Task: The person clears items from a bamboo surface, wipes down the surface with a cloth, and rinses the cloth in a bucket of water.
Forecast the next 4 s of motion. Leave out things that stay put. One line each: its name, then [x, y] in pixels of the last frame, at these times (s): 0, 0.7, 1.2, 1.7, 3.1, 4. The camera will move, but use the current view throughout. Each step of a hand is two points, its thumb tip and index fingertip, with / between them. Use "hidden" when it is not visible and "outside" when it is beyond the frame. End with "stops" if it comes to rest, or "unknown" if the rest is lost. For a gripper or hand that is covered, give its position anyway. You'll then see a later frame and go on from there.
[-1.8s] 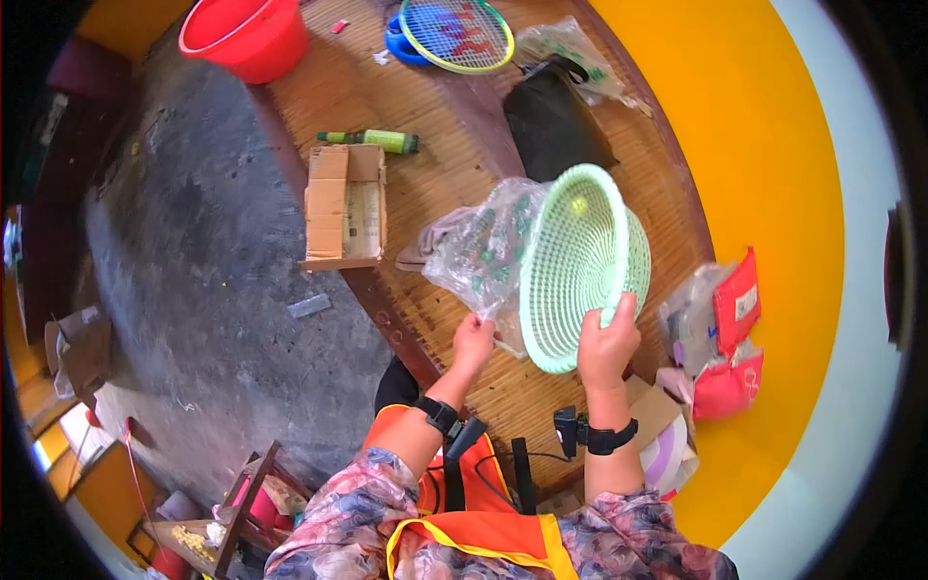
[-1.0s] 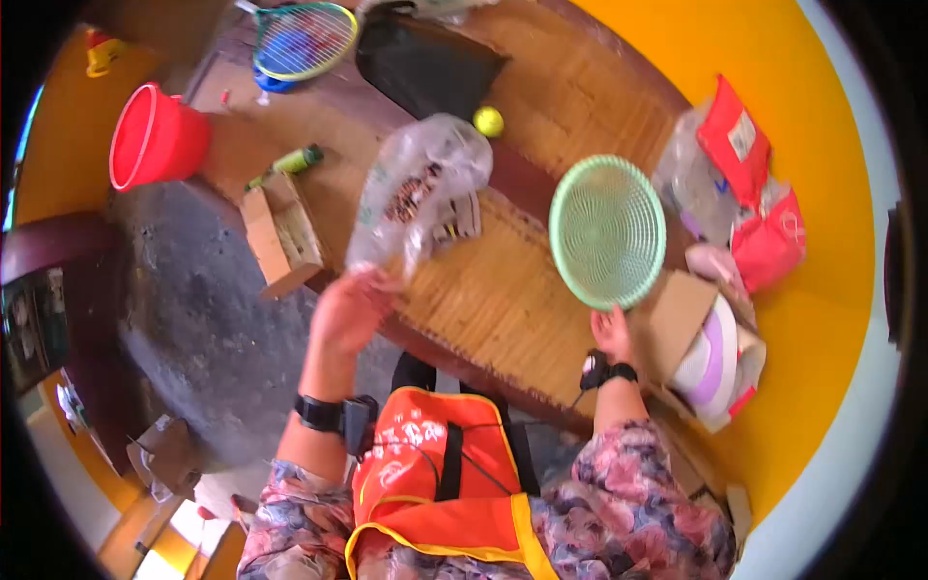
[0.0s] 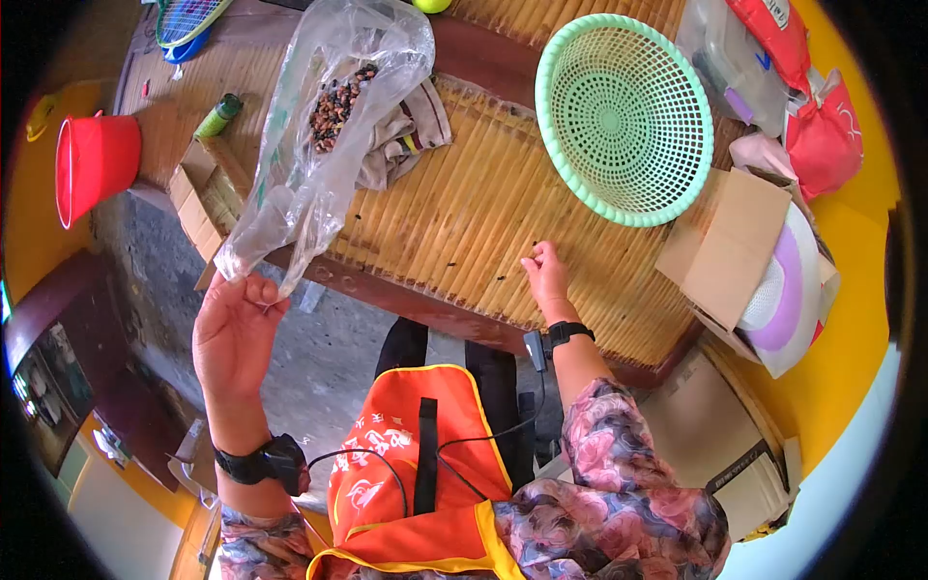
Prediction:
clear plastic bag of beans: [336, 123] [320, 143] [287, 145] [243, 142] [232, 151] [350, 228]
left hand: [230, 280]/[246, 255] [234, 293]/[245, 275] [216, 285]/[225, 270] [209, 279]/[213, 270] [201, 313]/[200, 300] [270, 96]/[270, 95]
right hand: [524, 260]/[536, 249] [494, 280]/[499, 277] [446, 264]/[451, 262] [284, 134]/[285, 116] [352, 66]/[360, 69] [484, 512]/[561, 311]

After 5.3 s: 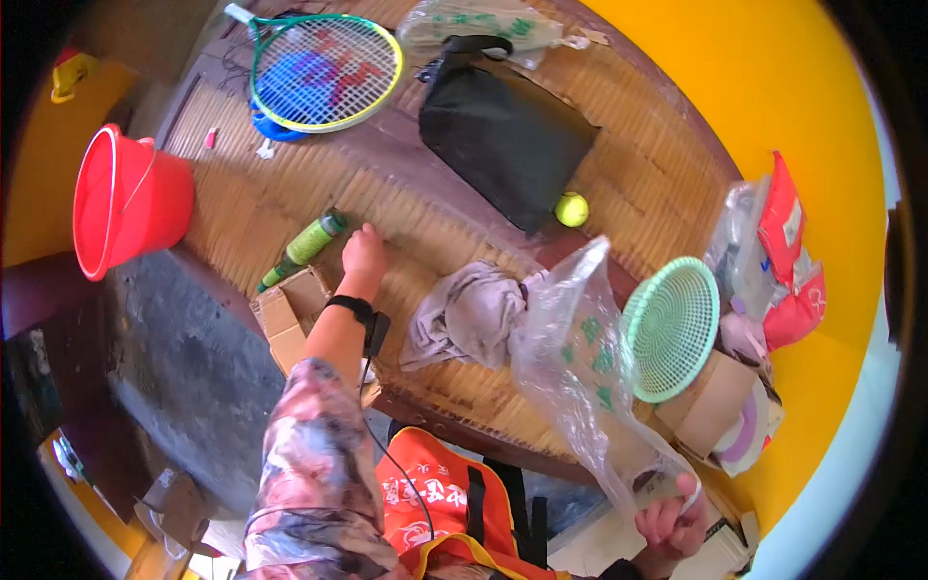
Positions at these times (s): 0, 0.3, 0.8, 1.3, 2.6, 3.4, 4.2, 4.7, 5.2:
clear plastic bag of beans: [580, 362] [595, 359] [610, 397] [628, 396] [621, 414] [629, 410] [651, 410] [631, 430] [630, 432]
left hand: [374, 238]/[368, 237] [598, 412]/[608, 401] [493, 250]/[485, 243] [577, 335]/[579, 322] [532, 276]/[527, 274] [545, 238]/[547, 230] [619, 467]/[624, 461] [635, 356]/[629, 354] [606, 314]/[600, 312]
right hand: [674, 536]/[682, 471] [672, 533]/[678, 462] [670, 532]/[677, 474] [668, 530]/[671, 476] [651, 533]/[646, 504] [666, 515]/[656, 493] [667, 518]/[667, 478] [650, 523]/[641, 497] [650, 529]/[641, 502]

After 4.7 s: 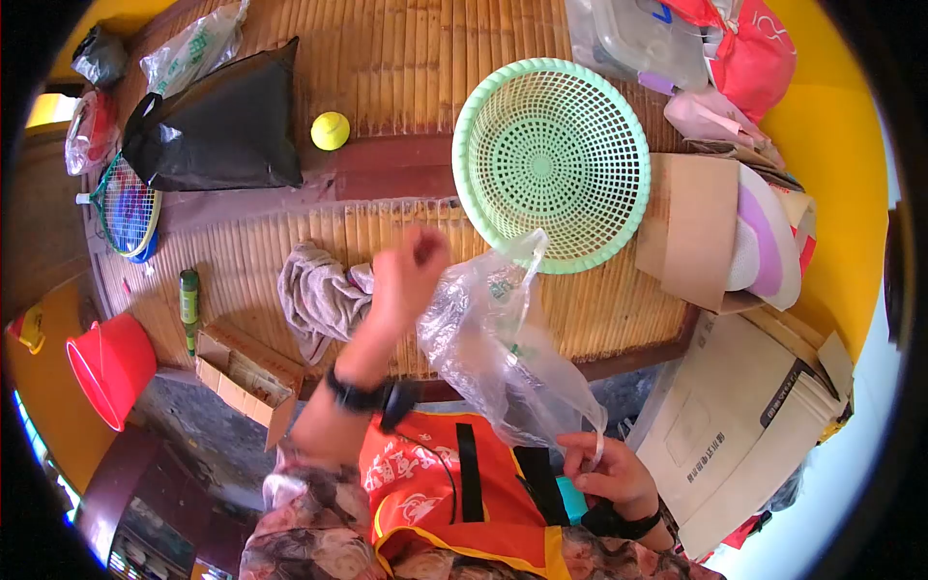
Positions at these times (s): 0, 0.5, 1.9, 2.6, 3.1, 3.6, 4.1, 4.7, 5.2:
clear plastic bag of beans: [500, 348] [509, 348] [490, 353] outside hidden hidden hidden hidden hidden
left hand: [444, 248]/[438, 248] [445, 201]/[439, 202] [459, 347]/[455, 341] unknown
right hand: [578, 486]/[561, 441] [589, 491]/[571, 446] [575, 522]/[562, 470] outside unknown

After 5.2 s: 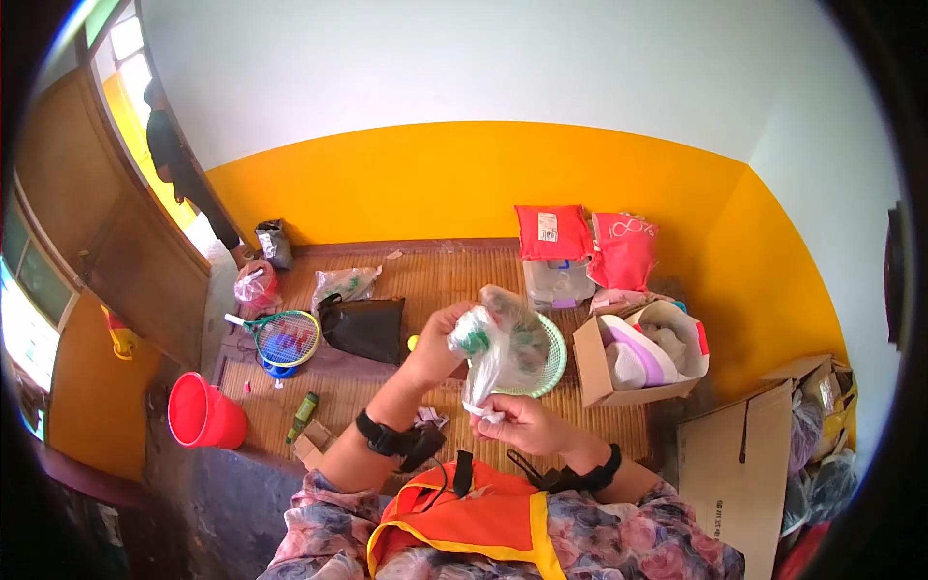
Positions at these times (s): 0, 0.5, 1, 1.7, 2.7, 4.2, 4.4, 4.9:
clear plastic bag of beans: [497, 345] [506, 377] [496, 393] [516, 399] [507, 413] [486, 435] [477, 451] [463, 481]
left hand: [484, 334]/[492, 320] [492, 374]/[496, 351] [490, 363]/[486, 349] [519, 411]/[524, 386] [510, 400]/[519, 377] [473, 414]/[468, 405] [474, 418]/[460, 407] [482, 448]/[471, 426]
right hand: [489, 424]/[481, 415] [583, 313]/[568, 318] [495, 399]/[528, 359] [521, 379]/[512, 362] [523, 345]/[517, 339] [487, 425]/[497, 416] [479, 437]/[490, 429] [492, 452]/[485, 440]

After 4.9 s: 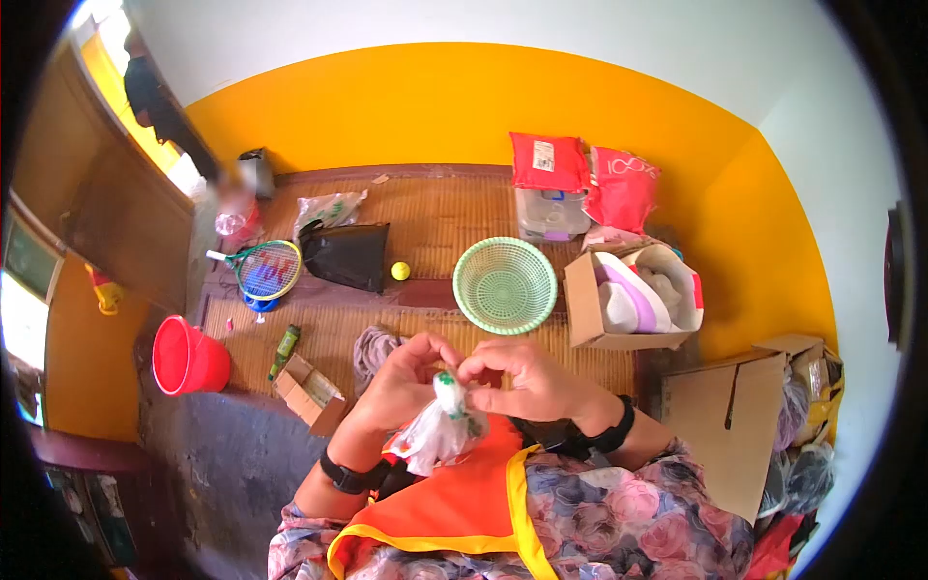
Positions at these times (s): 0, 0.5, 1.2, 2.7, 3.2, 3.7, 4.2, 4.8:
green plastic colander: [505, 286] [505, 286] [505, 286] [505, 286] [505, 286] [502, 284] [467, 268] [261, 424]
clear plastic bag of beans: [442, 425] [458, 416] [466, 411] [535, 278] [555, 200] [555, 200] [555, 200] hidden
left hand: [463, 390]/[451, 364] [467, 389]/[467, 371] [484, 408]/[496, 378] [447, 334]/[448, 320] [440, 378]/[440, 374] [427, 383]/[427, 381] [389, 405]/[389, 402] [275, 480]/[270, 475]
right hand: [474, 396]/[466, 381] [490, 375]/[484, 373] [516, 385]/[505, 384] [557, 258]/[557, 256] [571, 192]/[573, 193] [527, 330]/[529, 331] [521, 296]/[519, 288] [361, 413]/[347, 395]

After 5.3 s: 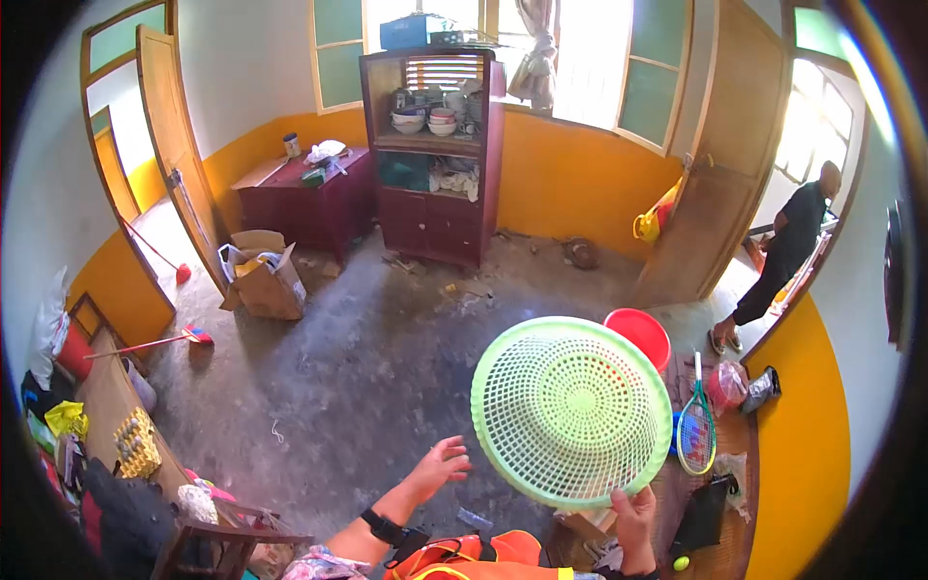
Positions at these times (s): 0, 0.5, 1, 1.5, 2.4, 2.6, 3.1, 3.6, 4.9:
green plastic colander: [571, 412] [485, 321] [407, 214] [415, 125] [416, 88] [415, 90] [415, 92] [415, 92] hidden
left hand: [468, 457]/[463, 442] [404, 314]/[427, 312] [360, 227]/[364, 224] [352, 188]/[357, 188] [365, 167]/[367, 168] [382, 149]/[385, 150] [404, 111]/[406, 111] [402, 184]/[404, 184] [553, 351]/[552, 354]
right hand: [616, 494]/[627, 471] [569, 345]/[569, 340] [466, 224]/[464, 227] [448, 131]/[445, 134] [432, 98]/[434, 96] [434, 104]/[439, 99] [441, 97]/[442, 97] [447, 204]/[447, 207] [533, 453]/[525, 452]

